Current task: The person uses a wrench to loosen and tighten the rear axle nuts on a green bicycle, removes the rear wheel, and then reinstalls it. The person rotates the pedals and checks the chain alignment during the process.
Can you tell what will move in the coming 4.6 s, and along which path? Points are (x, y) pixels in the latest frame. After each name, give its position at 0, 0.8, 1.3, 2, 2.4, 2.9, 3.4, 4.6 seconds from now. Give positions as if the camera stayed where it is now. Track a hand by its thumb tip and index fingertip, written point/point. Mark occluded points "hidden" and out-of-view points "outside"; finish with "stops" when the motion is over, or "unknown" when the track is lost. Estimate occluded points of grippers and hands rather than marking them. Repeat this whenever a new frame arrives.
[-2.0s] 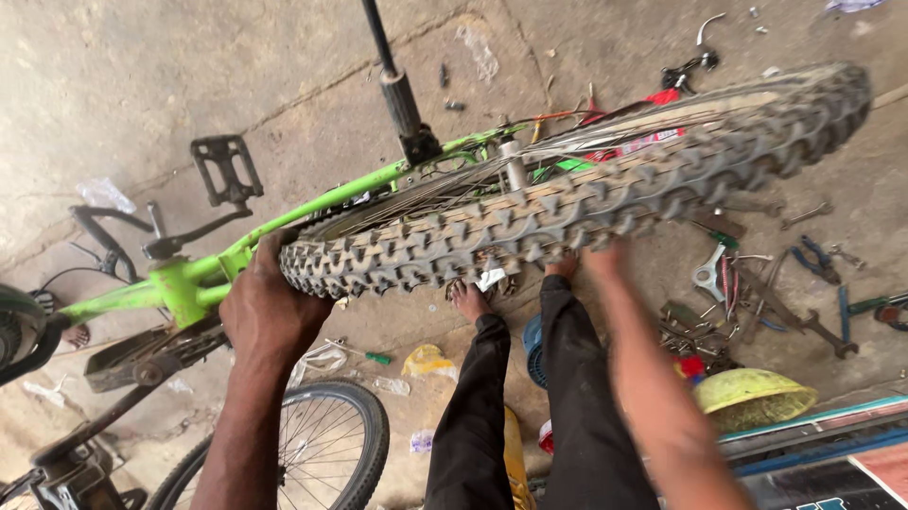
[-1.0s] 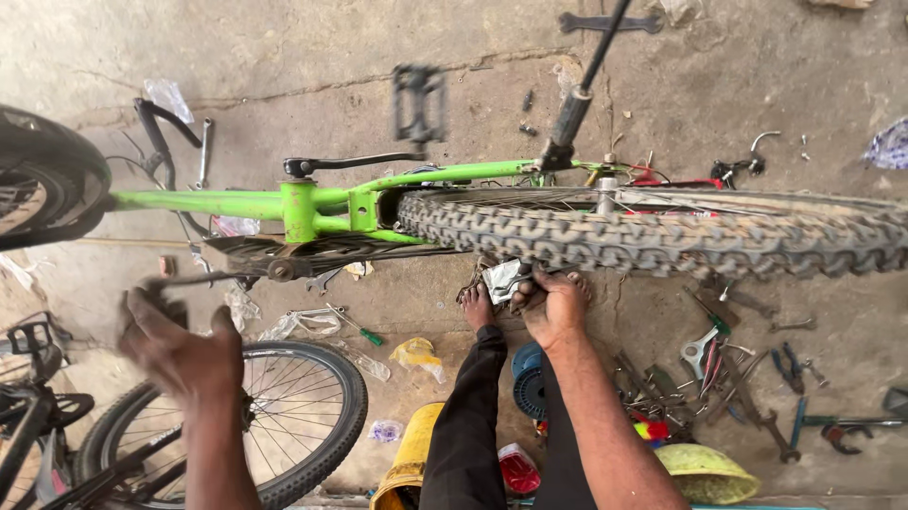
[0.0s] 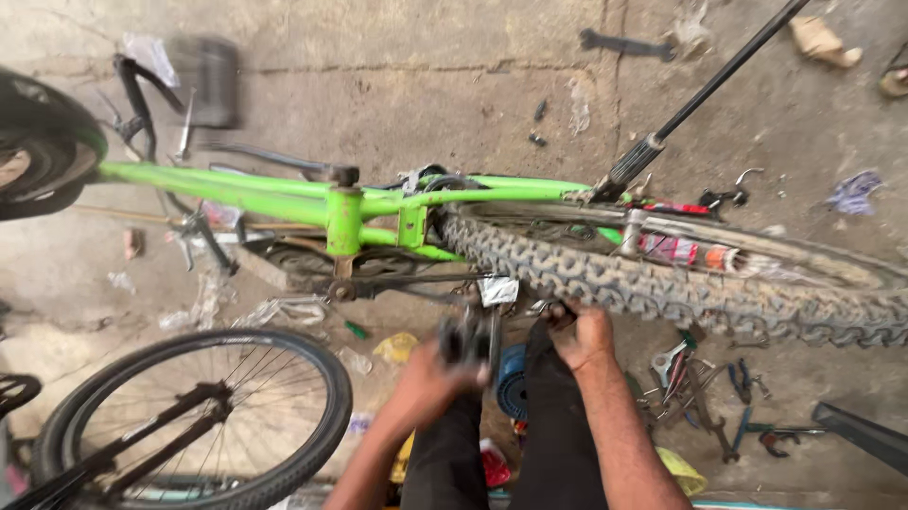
silver ring wrench: (542, 306) (541, 299) (551, 283) (533, 291) (540, 294) (541, 301) (522, 310) (585, 376)
black bicycle pedal and crank: (468, 344) (247, 298) (156, 371) (138, 378) (302, 301) (150, 380) (144, 369) (252, 349)
left hand: (449, 374)/(436, 340) (274, 289)/(254, 281) (142, 390)/(129, 371) (153, 391)/(68, 409) (311, 311)/(301, 304) (158, 416)/(128, 411) (186, 375)/(103, 384) (487, 375)/(476, 351)
right hand: (569, 299)/(565, 299) (560, 285)/(554, 288) (534, 286)/(530, 296) (481, 308)/(496, 276) (540, 303)/(526, 308) (560, 293)/(548, 291) (551, 294)/(541, 296) (579, 369)/(585, 368)

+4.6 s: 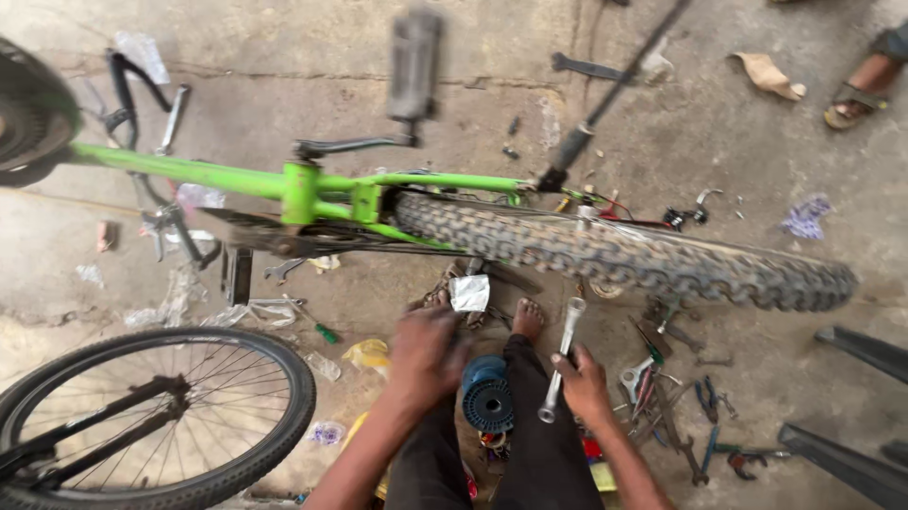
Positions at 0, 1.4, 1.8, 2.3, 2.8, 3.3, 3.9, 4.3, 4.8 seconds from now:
silver ring wrench: (562, 360) hidden hidden hidden hidden hidden (586, 314) stops
left hand: (459, 340)/(450, 314) (502, 286)/(502, 269) (496, 296)/(503, 280) (513, 304)/(519, 292) (515, 297)/(510, 288) (514, 293)/(501, 285) (521, 298)/(504, 289) (489, 305)/(497, 289) (502, 301)/(476, 287)
right hand: (557, 352)/(563, 352) (585, 301)/(586, 301) (567, 303)/(560, 299) (614, 323)/(604, 309) (617, 303)/(611, 290) (576, 326)/(568, 316) (607, 326)/(602, 312) (608, 325)/(616, 329) (608, 324)/(618, 323)

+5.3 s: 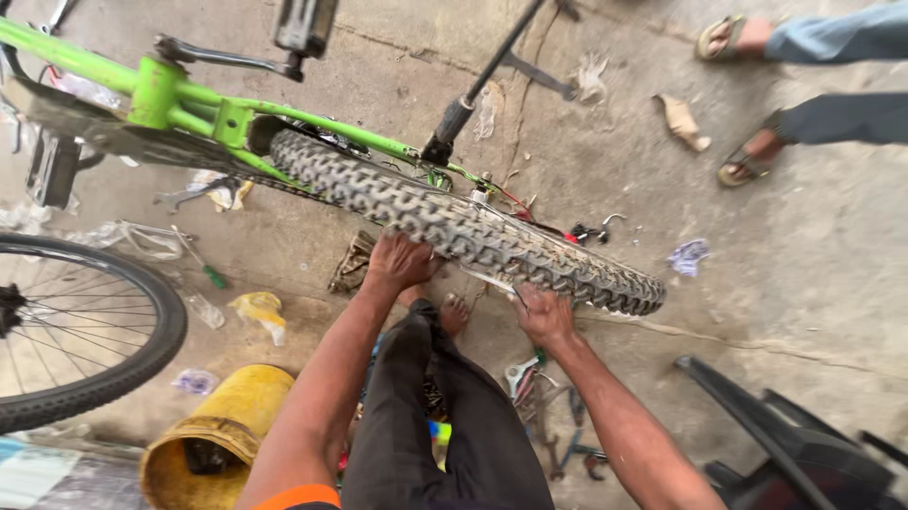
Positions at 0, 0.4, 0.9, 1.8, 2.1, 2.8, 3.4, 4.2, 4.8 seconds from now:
silver ring wrench: (499, 285) (674, 342) (553, 169) (538, 174) (546, 179) (478, 142) (484, 117) (592, 188) (542, 173)
left hand: (423, 255)/(416, 243) (254, 181)/(271, 176) (326, 193)/(307, 191) (303, 149)/(303, 74) (312, 161)/(300, 76) (322, 161)/(308, 91) (310, 151)/(306, 86) (345, 206)/(356, 210) (383, 209)/(386, 209)
right hand: (515, 301)/(520, 291) (629, 348)/(653, 336) (587, 193)/(580, 180) (572, 189)/(556, 175) (572, 187)/(567, 180) (465, 136)/(452, 123) (488, 125)/(474, 117) (606, 186)/(604, 174) (540, 182)/(538, 163)

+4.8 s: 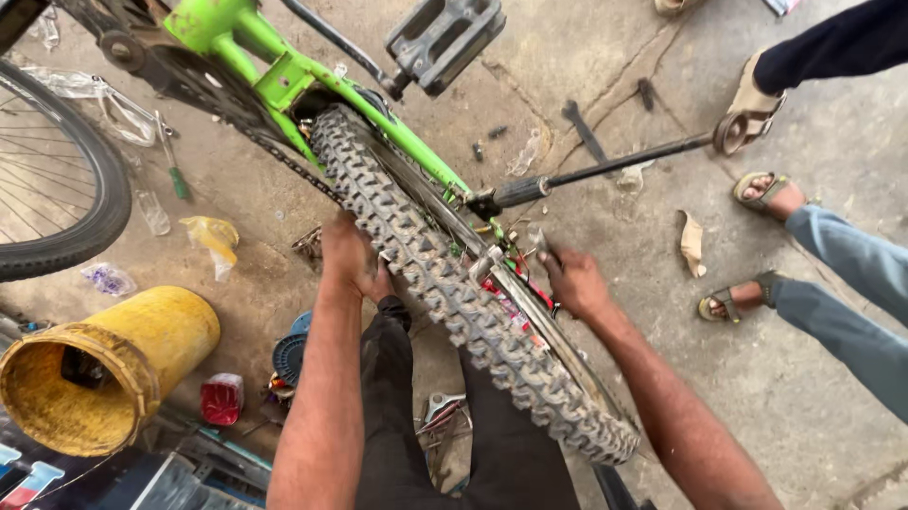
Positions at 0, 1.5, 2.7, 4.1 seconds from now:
silver ring wrench: (546, 251) (515, 251) (560, 245) (505, 250)
left hand: (371, 223)/(373, 224) (328, 122)/(330, 77) (300, 107)/(300, 68) (298, 104)/(308, 64)
right hand: (542, 260)/(546, 238) (523, 250)/(516, 238) (562, 267)/(562, 249) (509, 253)/(504, 237)

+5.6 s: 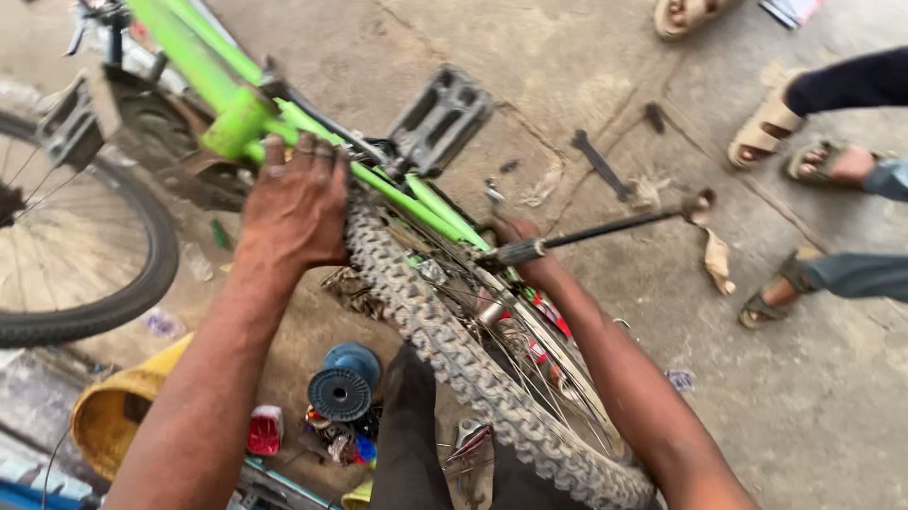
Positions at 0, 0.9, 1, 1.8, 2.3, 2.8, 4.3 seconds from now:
silver ring wrench: (495, 205) (502, 220) (506, 226) (553, 284) (552, 273) (543, 277) (541, 271)
left hand: (335, 213)/(334, 157) (368, 196)/(366, 162) (358, 192)/(366, 160) (416, 252)/(439, 207) (443, 343)/(428, 334) (315, 235)/(333, 232) unknown
right hand: (499, 237)/(487, 240) (502, 237)/(504, 237) (529, 259)/(533, 260) (553, 290)/(547, 278) (550, 279)/(545, 268) (550, 284)/(542, 266) (554, 285)/(552, 269)

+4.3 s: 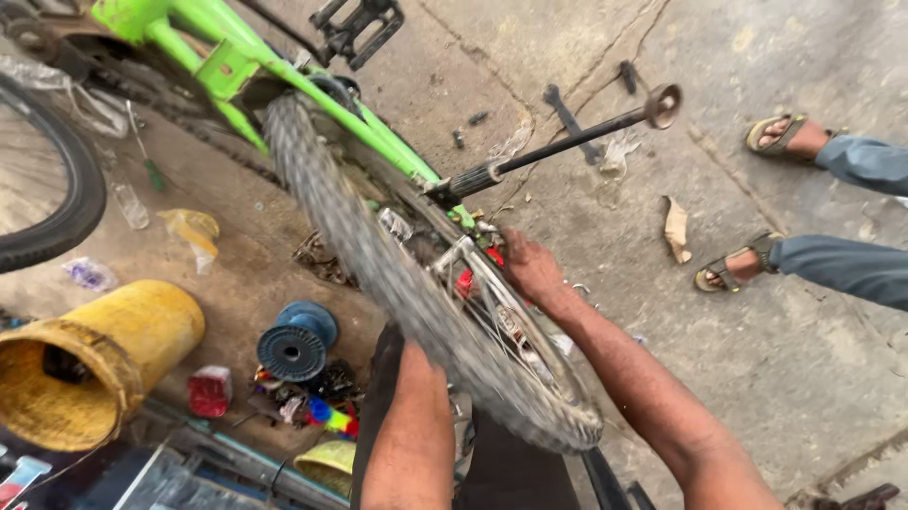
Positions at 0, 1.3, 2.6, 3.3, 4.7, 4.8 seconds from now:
silver ring wrench: (491, 232) (489, 236) (494, 252) (508, 258) (500, 253) (496, 239)
right hand: (503, 247)/(503, 230) (496, 241)/(493, 229) (506, 249)/(501, 261) (512, 257)/(519, 275) (504, 247)/(507, 259) (510, 248)/(512, 266)

